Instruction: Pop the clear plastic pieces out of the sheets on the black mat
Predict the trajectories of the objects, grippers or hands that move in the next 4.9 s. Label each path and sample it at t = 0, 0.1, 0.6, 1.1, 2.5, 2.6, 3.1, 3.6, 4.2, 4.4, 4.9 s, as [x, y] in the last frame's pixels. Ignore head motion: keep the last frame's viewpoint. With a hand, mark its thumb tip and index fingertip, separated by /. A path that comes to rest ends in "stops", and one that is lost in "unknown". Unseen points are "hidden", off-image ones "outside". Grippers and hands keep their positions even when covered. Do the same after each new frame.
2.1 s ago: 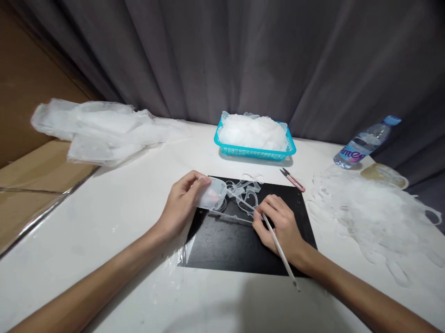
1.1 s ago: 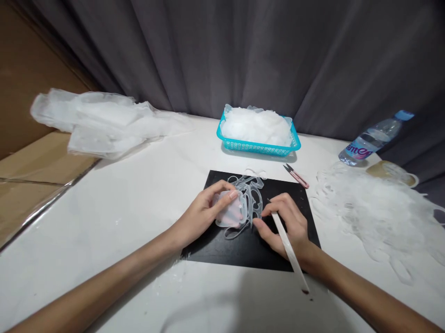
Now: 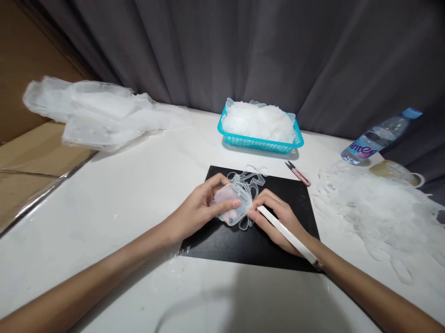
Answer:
white craft knife: [288, 236] [286, 237] [285, 238] [288, 233] [289, 228] [289, 227] [290, 237] [288, 231] [287, 236] [285, 241] [282, 247]
clear square plastic piece: [230, 203] [230, 204] [230, 207] [229, 207] [230, 215] [231, 215] [215, 219] [219, 220] [223, 223] [224, 224] [213, 232]
left hand: [244, 202]/[231, 196] [245, 204]/[231, 198] [246, 209]/[233, 199] [245, 212]/[231, 203] [246, 219]/[240, 207] [247, 220]/[240, 205] [237, 220]/[225, 222] [235, 220]/[228, 226] [241, 224]/[232, 227] [241, 226]/[230, 230] [231, 239]/[224, 237]
right hand: [251, 213]/[253, 216] [251, 213]/[252, 216] [249, 219]/[251, 218] [249, 219]/[253, 222] [251, 214]/[251, 218] [250, 215]/[250, 219] [253, 210]/[255, 217] [256, 213]/[250, 211] [248, 221]/[250, 225] stops

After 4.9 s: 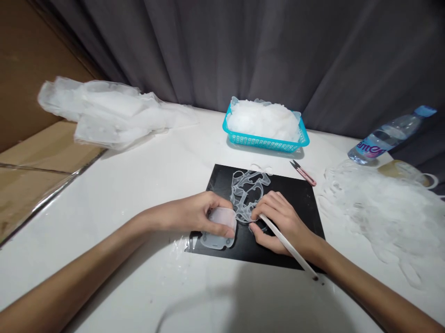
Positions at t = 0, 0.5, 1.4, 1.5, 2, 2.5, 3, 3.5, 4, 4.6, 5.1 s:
white craft knife: [287, 245] [287, 238] [295, 229] [295, 229] [294, 234] [296, 234] [291, 253] [293, 263] [290, 258] [287, 255] [286, 257]
clear square plastic piece: [219, 228] [231, 227] [232, 218] [233, 218] [231, 221] [222, 213] [236, 218] [243, 215] stops
left hand: [237, 236]/[229, 233] [247, 228]/[240, 230] [247, 215]/[242, 218] [248, 216]/[243, 218] [247, 217]/[238, 221] [235, 208]/[229, 213] [242, 213]/[242, 216] [241, 220]/[247, 219] [241, 220]/[246, 218] [239, 214]/[239, 215] [242, 219]/[246, 218]
right hand: [255, 221]/[255, 223] [255, 220]/[247, 209] [251, 221]/[254, 224] [250, 221]/[256, 225] [251, 222]/[256, 228] [259, 215]/[254, 209] [251, 225]/[252, 219] [256, 221]/[253, 219] [258, 218]/[256, 219] [260, 216]/[256, 213] [258, 218]/[255, 213]

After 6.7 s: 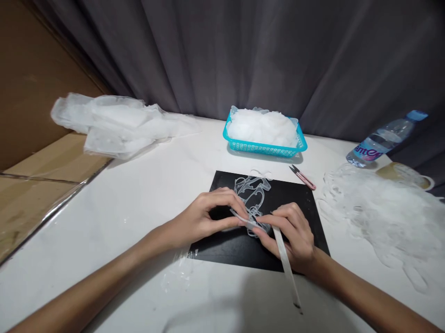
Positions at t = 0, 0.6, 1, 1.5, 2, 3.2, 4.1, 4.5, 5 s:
white craft knife: [286, 264] [282, 263] [284, 265] [285, 266] [281, 263] [279, 261] [283, 258] [265, 218] [370, 191]
clear square plastic piece: [248, 220] [248, 222] [250, 221] [250, 225] [247, 218] [246, 218] [241, 211] [220, 167] [222, 126]
tangle of clear plastic trimmings: [252, 195] [252, 195] [252, 195] [252, 195] [252, 195] [252, 195] [252, 195] [249, 198] [298, 157]
left hand: [246, 225]/[249, 224] [243, 221]/[247, 223] [241, 219]/[248, 220] [247, 233]/[251, 227] [242, 222]/[245, 222] [241, 220]/[246, 220] [231, 203]/[236, 206] [219, 174]/[217, 175] [220, 132]/[218, 135]
right hand: [259, 226]/[260, 221] [262, 225]/[258, 221] [263, 223]/[257, 220] [261, 225]/[257, 222] [259, 223]/[255, 219] [260, 222]/[255, 218] [253, 227]/[259, 208] [248, 206]/[258, 179] [318, 150]/[313, 162]

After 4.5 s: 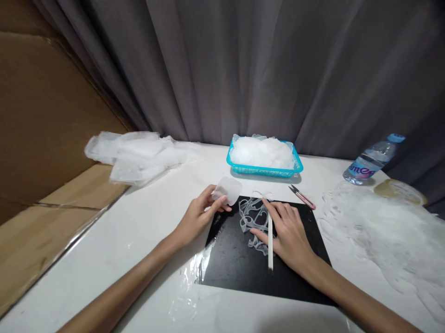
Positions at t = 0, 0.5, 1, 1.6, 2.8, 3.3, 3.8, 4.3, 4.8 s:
white craft knife: [270, 240] [356, 213] [319, 231] [283, 248] [336, 264] [368, 248] [405, 229] [362, 240] [294, 261]
clear square plastic piece: [227, 191] [228, 156] hidden hidden hidden hidden hidden hidden hidden
tangle of clear plastic trimmings: [254, 220] [292, 183] hidden hidden hidden hidden hidden hidden hidden
clear molded plastic sheet: hidden hidden hidden [118, 150] [133, 113] [217, 216] [223, 249] [230, 254] [232, 253]
left hand: [226, 198]/[225, 199] [227, 162]/[225, 163] [263, 143]/[262, 134] [152, 160]/[144, 152] [77, 68]/[98, 76] [209, 180]/[211, 178] [226, 200]/[232, 204] [238, 205]/[242, 214] [237, 208]/[243, 210]
right hand: [253, 228]/[261, 201] [308, 178]/[307, 186] [391, 181]/[398, 195] [277, 216]/[267, 210] [317, 250]/[313, 227] unknown

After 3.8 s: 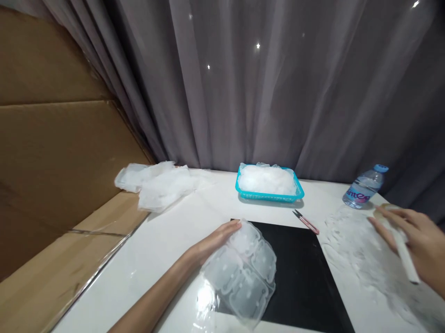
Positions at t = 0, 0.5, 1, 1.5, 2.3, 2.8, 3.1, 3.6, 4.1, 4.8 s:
white craft knife: [403, 252] [370, 264] [306, 283] [298, 306] [291, 224] [284, 219] [286, 214] [294, 225] [305, 213] [289, 246]
clear molded plastic sheet: [241, 271] [248, 275] [250, 274] [254, 268] [261, 253] [261, 268] [263, 263] [282, 273] [280, 270] [279, 274]
left hand: [242, 223]/[245, 226] [253, 228]/[256, 236] [252, 231]/[257, 233] [252, 228]/[247, 232] unknown
right hand: [379, 224]/[371, 208] [352, 238]/[347, 226] [291, 244]/[281, 226] [296, 271]/[270, 256] [274, 198]/[301, 220] [278, 210]/[287, 222] [284, 207]/[284, 215] [296, 229]/[302, 236] [295, 204]/[292, 212] [270, 246]/[268, 244]

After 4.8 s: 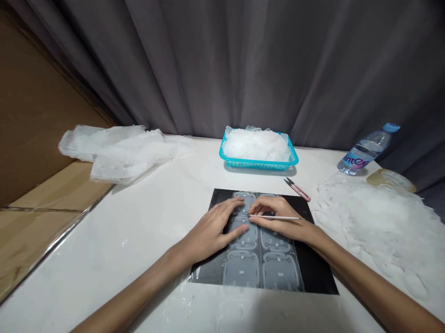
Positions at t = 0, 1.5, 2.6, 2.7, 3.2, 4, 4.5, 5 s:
white craft knife: [273, 217] [268, 233] [293, 198] [279, 206] [278, 215] [281, 228] [280, 231] [279, 213]
clear square plastic piece: [244, 204] [244, 204] [237, 203] [235, 203] [233, 208] [230, 205] [231, 210] [231, 212]
left hand: [246, 227]/[246, 204] [245, 224]/[246, 199] [242, 202]/[235, 202] [241, 201]/[234, 197] [245, 202]/[235, 205] [242, 213]/[237, 199] [242, 218]/[237, 203] [244, 209]/[233, 207]
right hand: [252, 219]/[250, 217] [249, 222]/[241, 215] [261, 184]/[256, 185] [249, 202]/[249, 192] [249, 209]/[250, 207] [250, 210]/[253, 215] [251, 216]/[255, 218] [247, 213]/[250, 211]

